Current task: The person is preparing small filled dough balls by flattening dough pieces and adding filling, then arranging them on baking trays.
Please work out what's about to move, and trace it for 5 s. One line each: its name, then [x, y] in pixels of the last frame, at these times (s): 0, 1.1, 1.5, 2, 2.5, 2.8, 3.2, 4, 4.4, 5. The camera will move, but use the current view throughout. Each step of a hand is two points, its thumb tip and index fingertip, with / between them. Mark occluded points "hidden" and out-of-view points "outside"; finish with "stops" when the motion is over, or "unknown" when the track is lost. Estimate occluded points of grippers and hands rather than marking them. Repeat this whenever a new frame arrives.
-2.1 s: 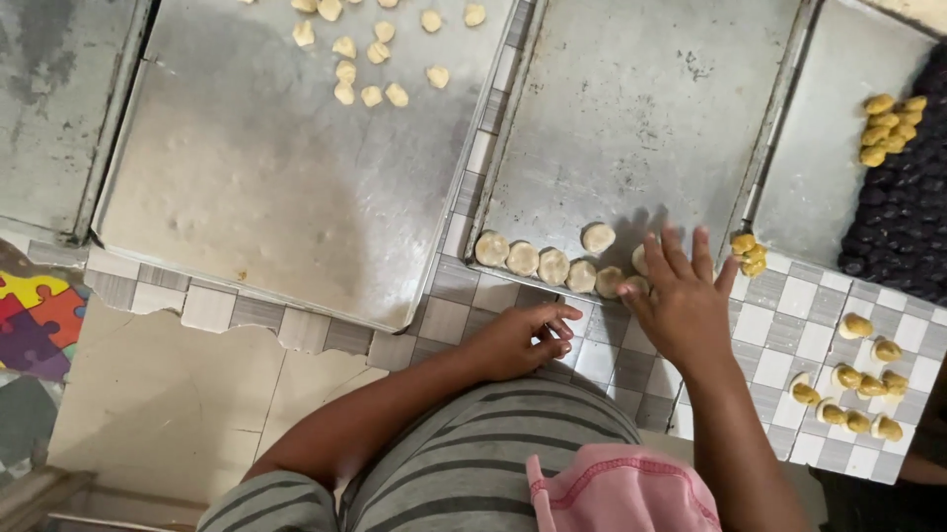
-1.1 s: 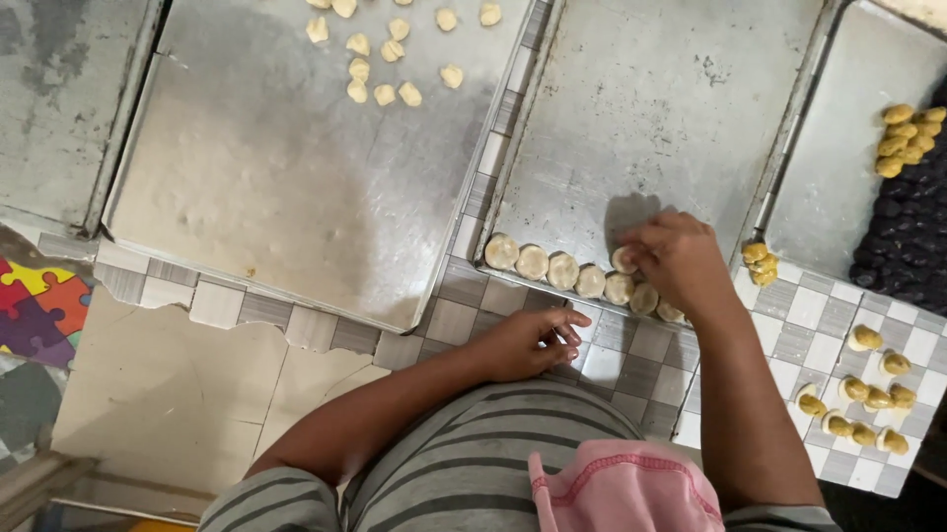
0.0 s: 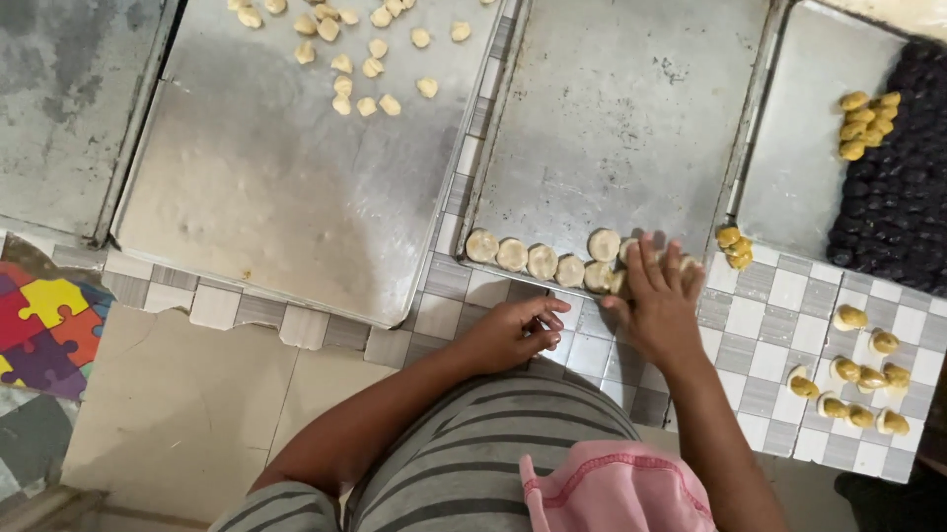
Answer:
dough round with yellow filling: [849, 318] [849, 318] [849, 318] [846, 314] [872, 376] outside outside outside outside outside
left hand: [553, 336]/[565, 307] [554, 335]/[561, 303] [547, 328]/[548, 299] [610, 339]/[616, 320] [889, 432]/[919, 389] outside outside outside outside outside
right hand: [601, 298]/[631, 243] [642, 310]/[678, 253] [772, 290]/[796, 265] [849, 314]/[834, 302] [851, 388]/[863, 376] outside outside outside outside outside

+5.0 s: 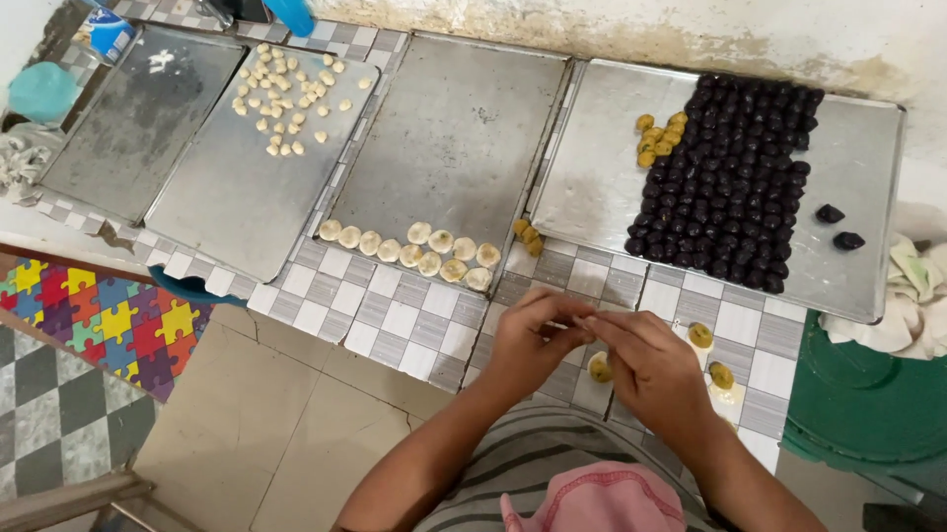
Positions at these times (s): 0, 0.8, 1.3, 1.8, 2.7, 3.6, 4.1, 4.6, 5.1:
dough round with yellow filling: [586, 321] [575, 309] [559, 318] [561, 291] [548, 280] [597, 310] [579, 307] [493, 220] [493, 220]
left hand: [592, 328]/[590, 303] [553, 308]/[557, 286] [548, 305]/[567, 304] [499, 300]/[517, 308] [418, 311]/[433, 306] [424, 316]/[434, 300] [418, 312]/[429, 294] [427, 328]/[438, 315] [495, 364]/[510, 359]
right hand: [608, 334]/[582, 327] [577, 316]/[573, 308] [562, 333]/[561, 323] [563, 302]/[571, 290] [552, 242]/[595, 211] [582, 308]/[600, 287] [550, 304]/[561, 294] [462, 240]/[462, 227] outside

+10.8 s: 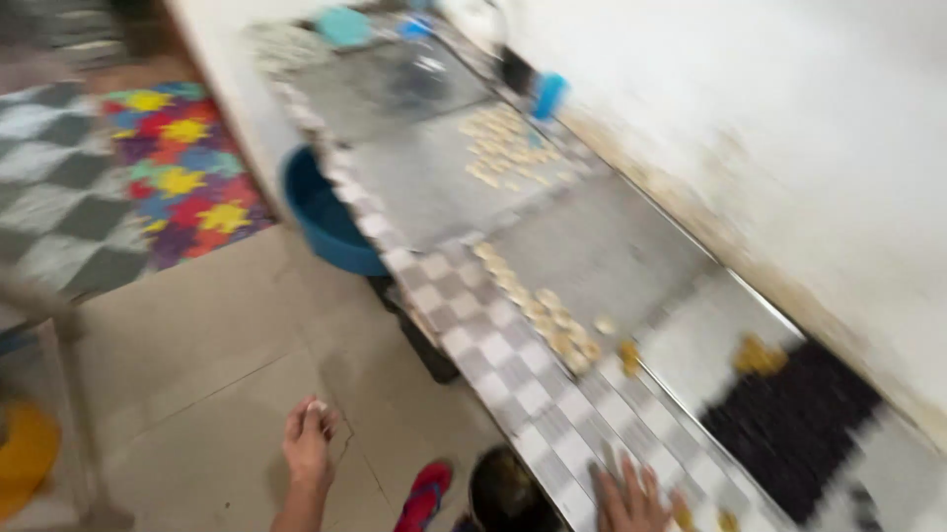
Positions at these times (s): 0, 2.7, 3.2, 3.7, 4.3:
small pale dough piece: hidden hidden outside [652, 397] [652, 397]
left hand: [314, 407]/[312, 400] [533, 422]/[550, 413] [547, 414]/[564, 405] [559, 373]/[575, 361] [558, 325]/[565, 302]

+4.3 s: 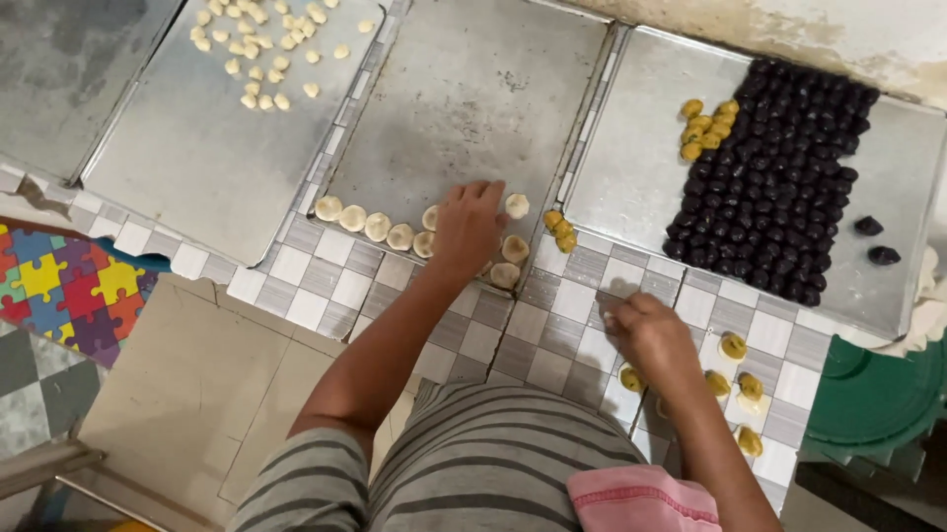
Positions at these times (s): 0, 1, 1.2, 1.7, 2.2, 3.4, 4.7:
dough round with yellow filling: [516, 205] [577, 261] [628, 295] [542, 225] [414, 196] [412, 212] [413, 215]
yellow filling ball: [565, 241] [565, 241] [565, 241] [565, 241] [565, 241] [565, 241] [626, 272]
left hand: [504, 218]/[500, 187] [583, 270]/[586, 250] [635, 298]/[640, 281] [543, 218]/[543, 208] [419, 189]/[417, 174] [438, 243]/[419, 205] [621, 279]/[622, 275]
right hand: [607, 325]/[607, 317] [693, 256]/[738, 215] [720, 282]/[753, 255] [661, 327]/[681, 294] [695, 371]/[715, 334] [673, 354]/[694, 320] [745, 372]/[771, 344]

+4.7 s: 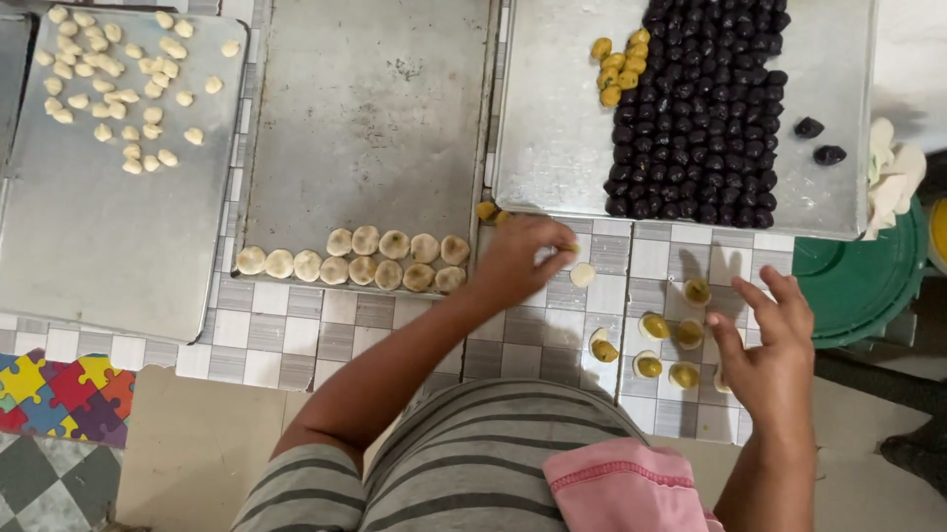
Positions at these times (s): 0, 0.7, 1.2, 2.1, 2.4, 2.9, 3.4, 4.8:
small pale dough piece: [582, 275] [587, 275] [589, 285] [594, 310] [607, 318] [595, 311] [589, 322] hidden
yellow filling ball: [571, 247] [586, 270] [588, 281] [594, 307] [606, 318] [600, 315] [593, 325] hidden
left hand: [569, 254]/[569, 249] [577, 278]/[575, 241] [573, 307]/[590, 276] [592, 326]/[584, 293] [590, 324]/[600, 297] [598, 321]/[590, 287] [597, 325]/[597, 293] [557, 320]/[549, 264]
right hand: [713, 319]/[732, 284] [599, 274]/[602, 254] [582, 309]/[578, 303] [607, 309]/[616, 287] [606, 312]/[622, 293] [616, 319]/[627, 283] [620, 322]/[604, 303] [600, 274]/[589, 270]

